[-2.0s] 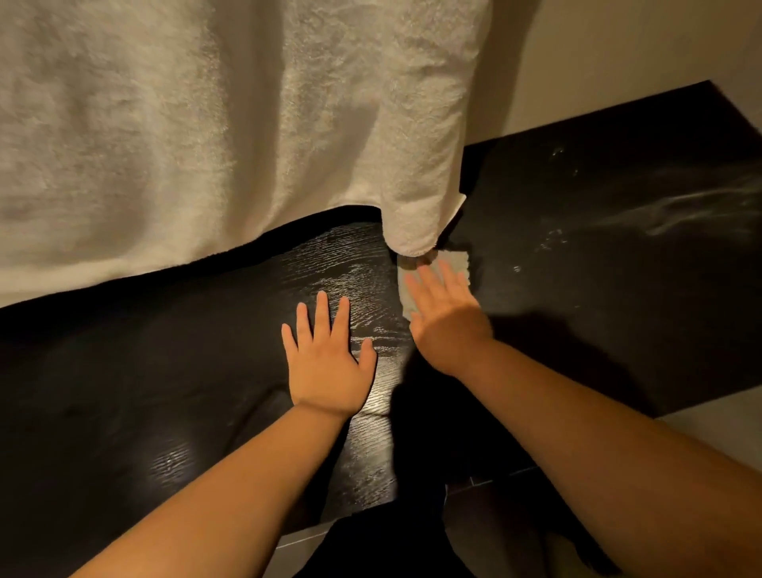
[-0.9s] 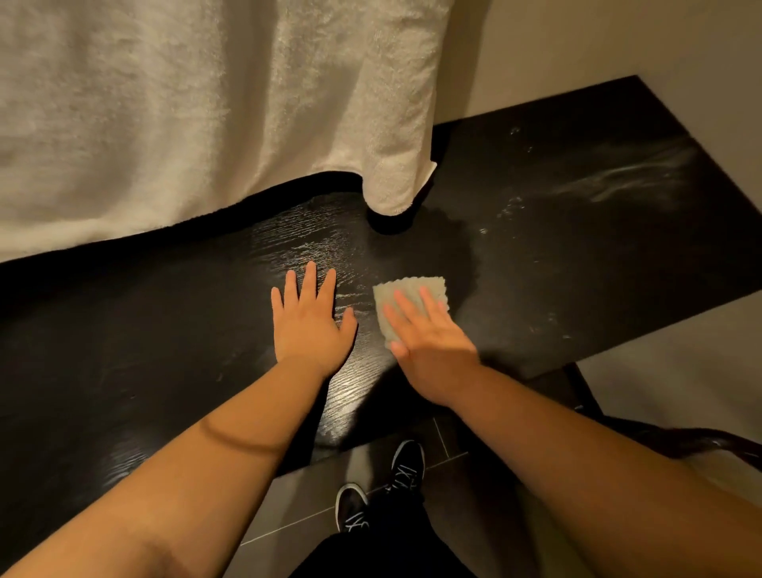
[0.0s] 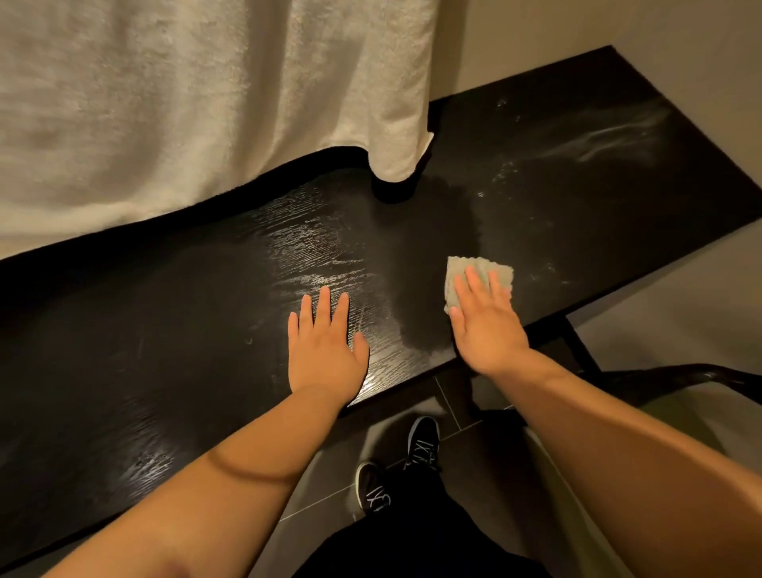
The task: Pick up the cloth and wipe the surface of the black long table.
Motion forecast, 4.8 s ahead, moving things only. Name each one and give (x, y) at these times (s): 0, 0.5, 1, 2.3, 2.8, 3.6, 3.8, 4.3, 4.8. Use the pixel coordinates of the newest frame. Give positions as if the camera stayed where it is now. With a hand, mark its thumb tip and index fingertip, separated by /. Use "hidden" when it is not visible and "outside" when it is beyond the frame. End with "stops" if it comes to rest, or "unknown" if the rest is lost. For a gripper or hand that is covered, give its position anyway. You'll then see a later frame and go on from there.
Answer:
small grey cloth with scalloped edges: (479, 286) (476, 293) (502, 293) (499, 280) (493, 277) (539, 227) (480, 267) (482, 258) (482, 235)
left hand: (357, 331)/(341, 293) (358, 332)/(341, 292) (360, 329)/(341, 291) (438, 305)/(410, 273) (439, 305)/(409, 273) (438, 306)/(410, 275) (439, 306)/(409, 275) (439, 306)/(410, 275) (430, 253)/(404, 226)
right hand: (457, 307)/(461, 274) (460, 314)/(464, 280) (494, 315)/(492, 282) (498, 313)/(481, 283) (490, 309)/(471, 280) (529, 243)/(520, 218) (479, 301)/(459, 272) (482, 288)/(463, 260) (480, 264)/(465, 239)

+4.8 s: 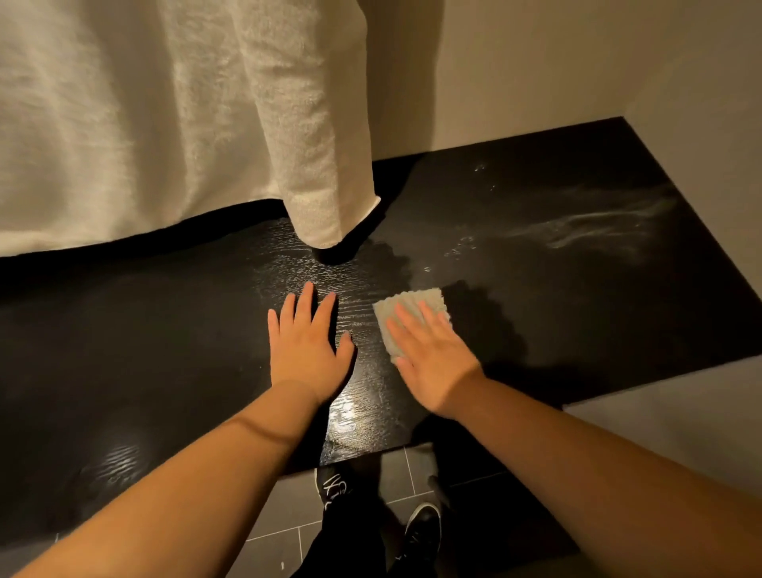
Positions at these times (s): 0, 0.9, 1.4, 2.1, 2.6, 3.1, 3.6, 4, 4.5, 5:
small grey cloth with scalloped edges: (412, 321) (434, 274) (418, 276) (418, 264) (408, 244) (392, 242) (386, 269) (403, 260) (403, 220) (401, 208)
left hand: (346, 332)/(330, 294) (354, 312)/(337, 273) (354, 311)/(338, 272) (353, 313)/(336, 272) (353, 314)/(335, 274) (354, 315)/(335, 273) (353, 315)/(335, 275) (382, 289)/(370, 253) (377, 264)/(365, 223) (378, 261)/(362, 225)
right hand: (401, 355)/(394, 320) (412, 295)/(416, 265) (399, 297)/(403, 267) (410, 284)/(403, 258) (396, 265)/(395, 235) (381, 270)/(377, 243) (386, 300)/(377, 273) (392, 294)/(383, 270) (392, 248)/(379, 229) (387, 232)/(381, 221)

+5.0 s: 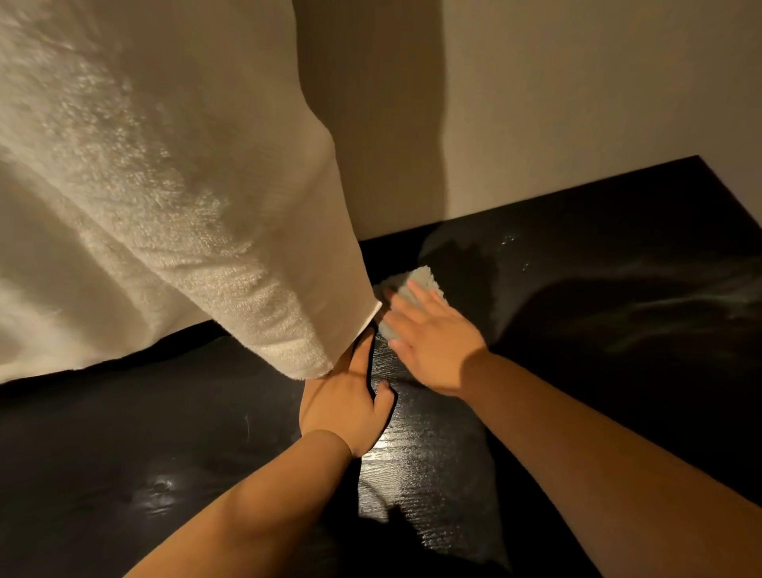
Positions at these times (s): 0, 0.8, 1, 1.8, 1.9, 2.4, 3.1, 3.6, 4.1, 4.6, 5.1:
small grey cloth with scalloped edges: (411, 301) (451, 252) (412, 298) (513, 304) (465, 332) (497, 335) (503, 320) (497, 263) (472, 242) (517, 238) (525, 265)
left hand: (384, 377)/(364, 326) (385, 377)/(367, 323) (385, 377)/(367, 325) (387, 378)/(367, 327) (389, 379)/(369, 327) (388, 378)/(371, 327) (444, 321)/(429, 279) (445, 319)/(430, 270) stops
right hand: (394, 337)/(388, 314) (423, 274)/(428, 255) (397, 333)/(395, 311) (482, 328)/(487, 293) (442, 366)/(438, 322) (466, 366)/(466, 331) (492, 354)/(482, 315) (483, 293)/(477, 261) (457, 262)/(451, 230) (497, 264)/(496, 234) (515, 299)/(508, 271)

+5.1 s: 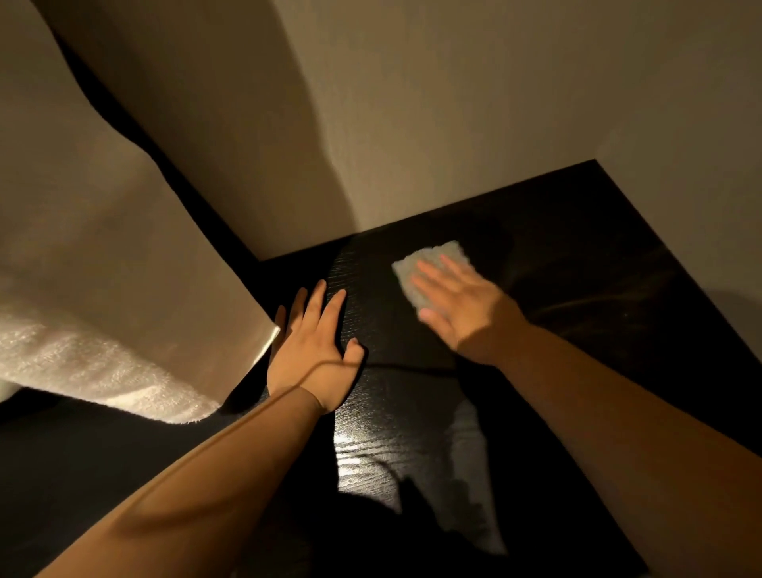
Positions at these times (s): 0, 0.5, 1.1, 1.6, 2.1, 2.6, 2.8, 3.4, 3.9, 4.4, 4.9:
small grey cloth with scalloped edges: (433, 275) (444, 304) (497, 269) (467, 232) (454, 218) (501, 209) (576, 183) (583, 177) (610, 206) (633, 244) (625, 272)
left hand: (356, 336)/(340, 286) (355, 336)/(340, 287) (415, 290)/(404, 253) (433, 273)/(414, 223) (434, 272)/(412, 220) (435, 272)/(417, 221) stops
right hand: (424, 311)/(420, 282) (432, 342)/(425, 306) (482, 296)/(479, 270) (450, 261)/(442, 229) (443, 243)/(434, 214) (485, 231)/(480, 210) (547, 196)/(557, 182) (556, 186)/(576, 168) (579, 213)/(601, 191) (601, 253)/(622, 227) (595, 286)/(610, 254)

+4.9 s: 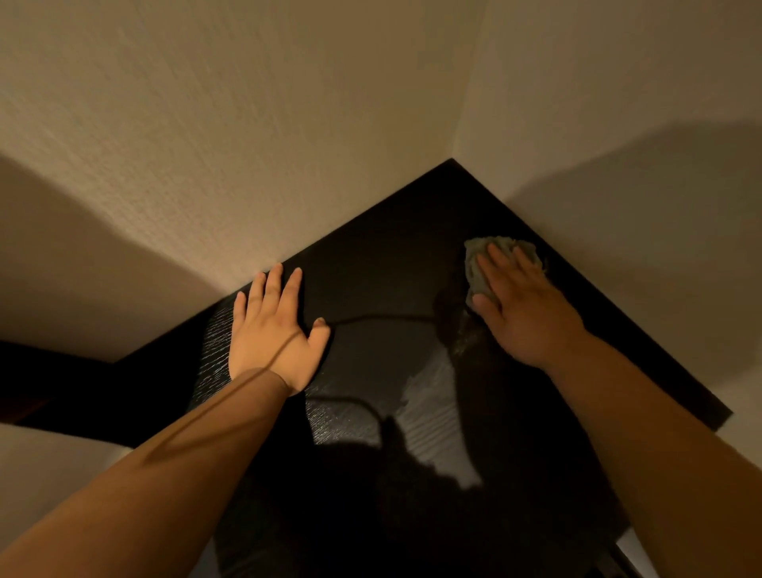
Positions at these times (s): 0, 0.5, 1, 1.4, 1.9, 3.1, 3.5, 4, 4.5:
small grey cloth with scalloped edges: (502, 269) (479, 288) (481, 312) (451, 358) (451, 380) (420, 453) (404, 530) outside outside
left hand: (321, 316)/(293, 266) (322, 316)/(293, 266) (320, 316)/(292, 270) (329, 364)/(306, 320) (343, 484)/(325, 416) (343, 483)/(326, 414) (345, 487)/(325, 418) outside/(324, 527) outside/(327, 529)
right hand: (478, 292)/(487, 252) (467, 316)/(466, 278) (472, 342)/(465, 300) (437, 405)/(428, 358) (426, 415)/(421, 360) (418, 508)/(403, 449) outside/(376, 509) outside/(400, 564) outside

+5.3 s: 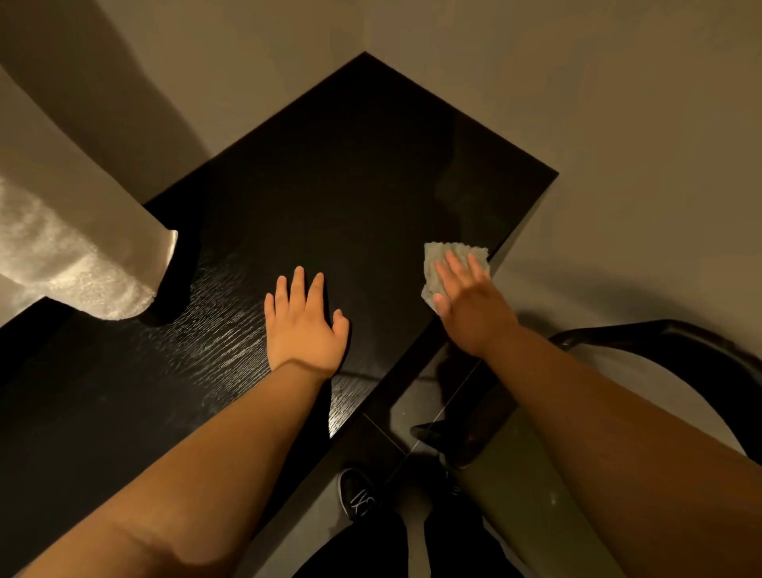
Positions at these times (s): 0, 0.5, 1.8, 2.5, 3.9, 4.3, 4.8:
small grey cloth with scalloped edges: (455, 274) (482, 243) (492, 214) (513, 164) (464, 140) (451, 192) (444, 215)
left hand: (337, 311)/(315, 276) (365, 297)/(343, 266) (412, 240)/(379, 211) stops
right hand: (439, 307)/(443, 283) (467, 259)/(467, 231) (483, 242)/(471, 221) (504, 176)/(503, 158) (453, 153)/(449, 132) (449, 215)/(433, 197) (447, 241)/(429, 219)

